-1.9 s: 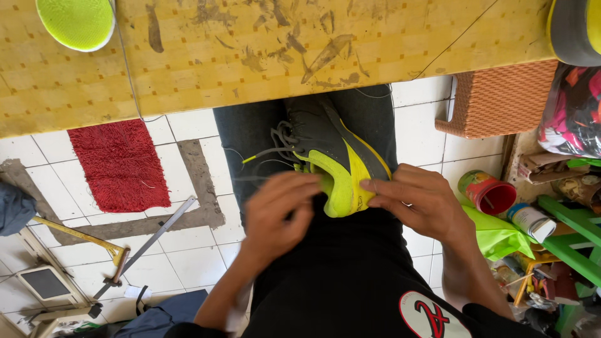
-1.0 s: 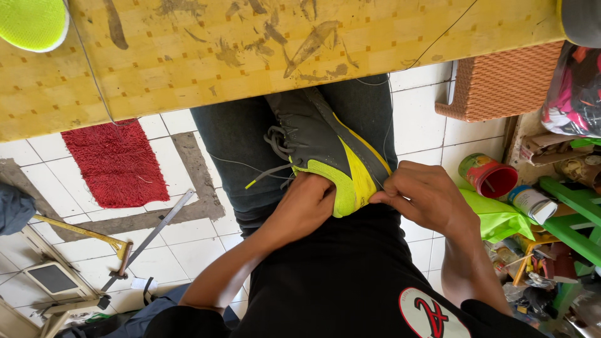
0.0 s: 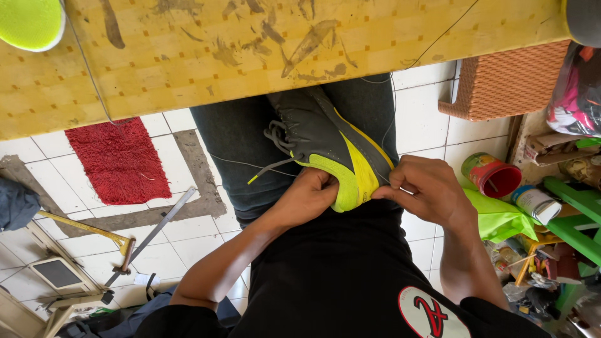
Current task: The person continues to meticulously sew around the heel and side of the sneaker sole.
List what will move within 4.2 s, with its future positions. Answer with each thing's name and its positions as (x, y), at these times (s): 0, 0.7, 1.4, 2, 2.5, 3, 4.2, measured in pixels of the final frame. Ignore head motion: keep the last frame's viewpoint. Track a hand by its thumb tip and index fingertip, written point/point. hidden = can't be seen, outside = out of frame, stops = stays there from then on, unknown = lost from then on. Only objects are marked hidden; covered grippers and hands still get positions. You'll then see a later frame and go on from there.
gray and neon yellow sneaker: (331, 148) (326, 145) (319, 144) (319, 145) (319, 145) stops
stitching awl: hidden (408, 187) (415, 199) (403, 194) (402, 193) (367, 173) hidden
thin gray sewing thread: (250, 165) (250, 159) (250, 158) (249, 159) (248, 160) (244, 160) (225, 168)
left hand: (348, 178)/(351, 192) (338, 166)/(345, 185) (354, 200)/(345, 186) (358, 199)/(348, 188) (360, 197)/(343, 194) (354, 193)/(348, 184) (317, 181)/(315, 186)
right hand: (376, 191)/(394, 190) (371, 192)/(380, 179) (390, 187)/(378, 171) (385, 182)/(369, 178) (383, 182)/(371, 181) (384, 175)/(398, 183) (428, 161)/(394, 153)

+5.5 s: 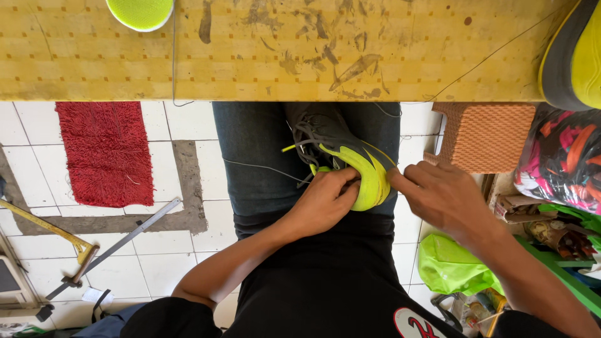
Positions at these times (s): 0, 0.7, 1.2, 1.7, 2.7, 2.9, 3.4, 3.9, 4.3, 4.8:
gray and neon yellow sneaker: (345, 156) (350, 155) (352, 159) (351, 155) (356, 160) (354, 158) (348, 161) (344, 161) (342, 160) (348, 155)
stitching awl: hidden (423, 205) (437, 188) (410, 167) (422, 199) hidden hidden hidden hidden (411, 191)
thin gray sewing thread: (265, 168) (275, 164) (277, 162) (273, 163) (285, 152) (288, 138) (284, 153) (280, 163) (278, 165) (280, 157)
left hand: (354, 182)/(365, 189) (356, 181)/(352, 193) (355, 182)/(346, 197) (360, 180)/(355, 195) (358, 177)/(359, 190) (339, 183)/(331, 202) (338, 185)/(339, 198) (354, 190)/(358, 197) (354, 185)/(359, 193) (375, 200)/(346, 198)
right hand: (405, 180)/(397, 177) (418, 177)/(414, 190) (435, 173)/(435, 192) (412, 167)/(408, 164) (394, 208)/(397, 163) (377, 200)/(412, 206) (381, 198)/(378, 192) (376, 203)/(388, 210) (376, 203)/(389, 200) (426, 158)/(437, 160)

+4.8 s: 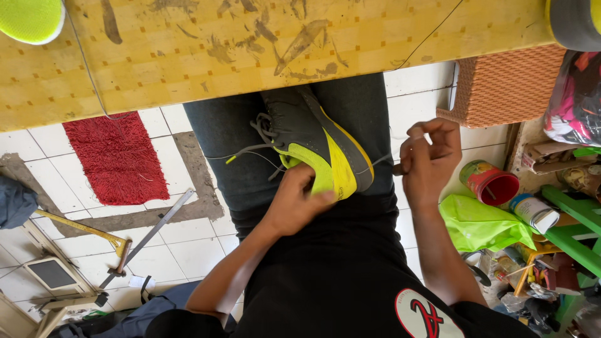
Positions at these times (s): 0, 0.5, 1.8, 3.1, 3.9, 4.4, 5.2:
stitching awl: (401, 169) (414, 197) (372, 174) (386, 155) (379, 161) (390, 163) (425, 153)
thin gray sewing thread: (246, 153) (252, 156) (244, 159) (225, 147) (241, 166) (240, 167) (241, 157)
left hand: (351, 190)/(323, 189) (357, 188)/(337, 188) (348, 182)/(328, 184) (311, 178)/(304, 189) (334, 170)/(331, 185) (338, 175)/(336, 192) (345, 174)/(347, 184)
right hand: (415, 129)/(427, 130) (388, 186)/(379, 170) (371, 174)/(373, 181) (395, 157)/(400, 157) (389, 166)/(396, 164) (393, 147)/(385, 144) (440, 150)/(428, 151)

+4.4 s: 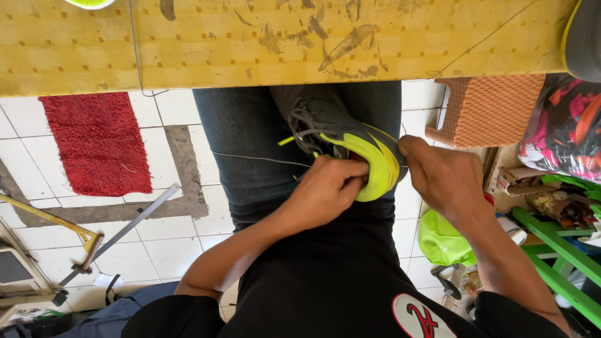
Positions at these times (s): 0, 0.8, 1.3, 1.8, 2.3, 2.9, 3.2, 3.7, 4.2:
gray and neon yellow sneaker: (347, 143) (353, 142) (348, 143) (362, 146) (371, 142) (360, 144) (360, 141) (355, 146) (351, 145)
stitching awl: (406, 167) (439, 161) (438, 197) (485, 176) (447, 193) (440, 190) (436, 188) (431, 186) hidden
thin gray sewing thread: (261, 159) (263, 149) (266, 143) (269, 141) (273, 135) (273, 128) (278, 128) (271, 154) (270, 158)
left hand: (359, 174)/(356, 190) (366, 173)/(367, 183) (354, 165)/(350, 182) (355, 167)/(337, 191) (363, 157)/(351, 182) (347, 160)/(355, 176) (281, 184)/(280, 200) (352, 178)/(356, 175) (381, 166)/(379, 181)
right hand: (410, 153)/(403, 149) (454, 159)/(443, 158) (449, 173)/(438, 183) (485, 193)/(462, 163) (463, 175)/(449, 190) (387, 187)/(398, 140) (393, 178)/(442, 190) (384, 184)/(403, 150) (382, 187)/(404, 193)

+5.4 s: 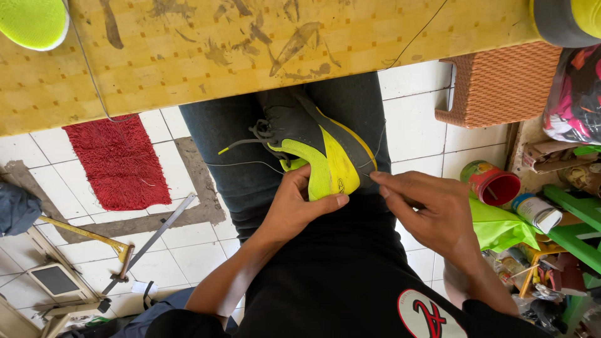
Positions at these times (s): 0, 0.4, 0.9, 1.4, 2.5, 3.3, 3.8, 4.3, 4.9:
gray and neon yellow sneaker: (319, 144) (318, 143) (318, 144) (316, 144) (321, 139) (328, 138) stops
stitching awl: (406, 196) (403, 194) (403, 193) (390, 170) (382, 152) (379, 153) (435, 142) (431, 146) (427, 151)
thin gray sewing thread: (246, 162) (246, 163) (247, 164) (243, 166) (222, 172) (240, 167) (242, 170) (243, 162) (239, 168)
left hand: (348, 204)/(342, 184) (347, 206)/(342, 184) (349, 204)/(344, 184) (350, 189)/(343, 179) (312, 178)/(311, 182) (327, 164)/(337, 177) (330, 165)/(333, 186) (322, 164)/(333, 177) (327, 156)/(332, 178)
right hand: (384, 186)/(371, 175) (380, 182)/(368, 176) (385, 182)/(371, 175) (379, 171)/(372, 167) (396, 156)/(402, 156) (393, 154)/(392, 161) (443, 137)/(455, 129) (409, 160)/(404, 168) (396, 133)/(394, 123)

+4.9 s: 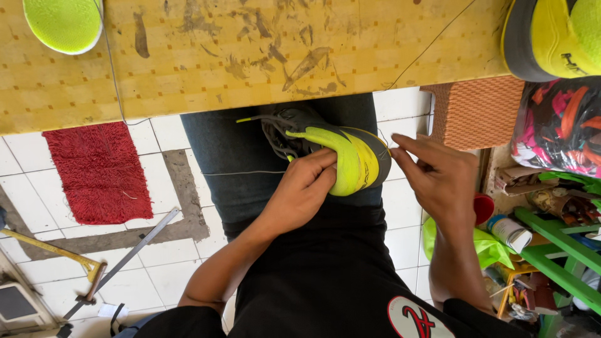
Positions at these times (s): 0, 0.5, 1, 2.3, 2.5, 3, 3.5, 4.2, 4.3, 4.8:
stitching awl: (420, 163) (421, 171) (422, 178) (405, 191) hidden hidden hidden hidden hidden (417, 186)
left hand: (330, 165)/(334, 186) (324, 171)/(332, 186) (326, 171)/(336, 184) (329, 176)/(341, 187) (311, 168)/(329, 186) (311, 170)/(307, 199) (327, 169)/(334, 168) (349, 180)/(357, 173) (347, 181)/(355, 174) (327, 183)/(335, 195)
right hand: (392, 147)/(391, 137) (425, 206)/(434, 209) (395, 164)/(399, 159) (407, 205)/(411, 211) (407, 188)/(407, 178) (359, 197)/(359, 150) (373, 187)/(398, 180) (363, 195)/(394, 200) (363, 196)/(391, 195) (377, 206)/(395, 172)

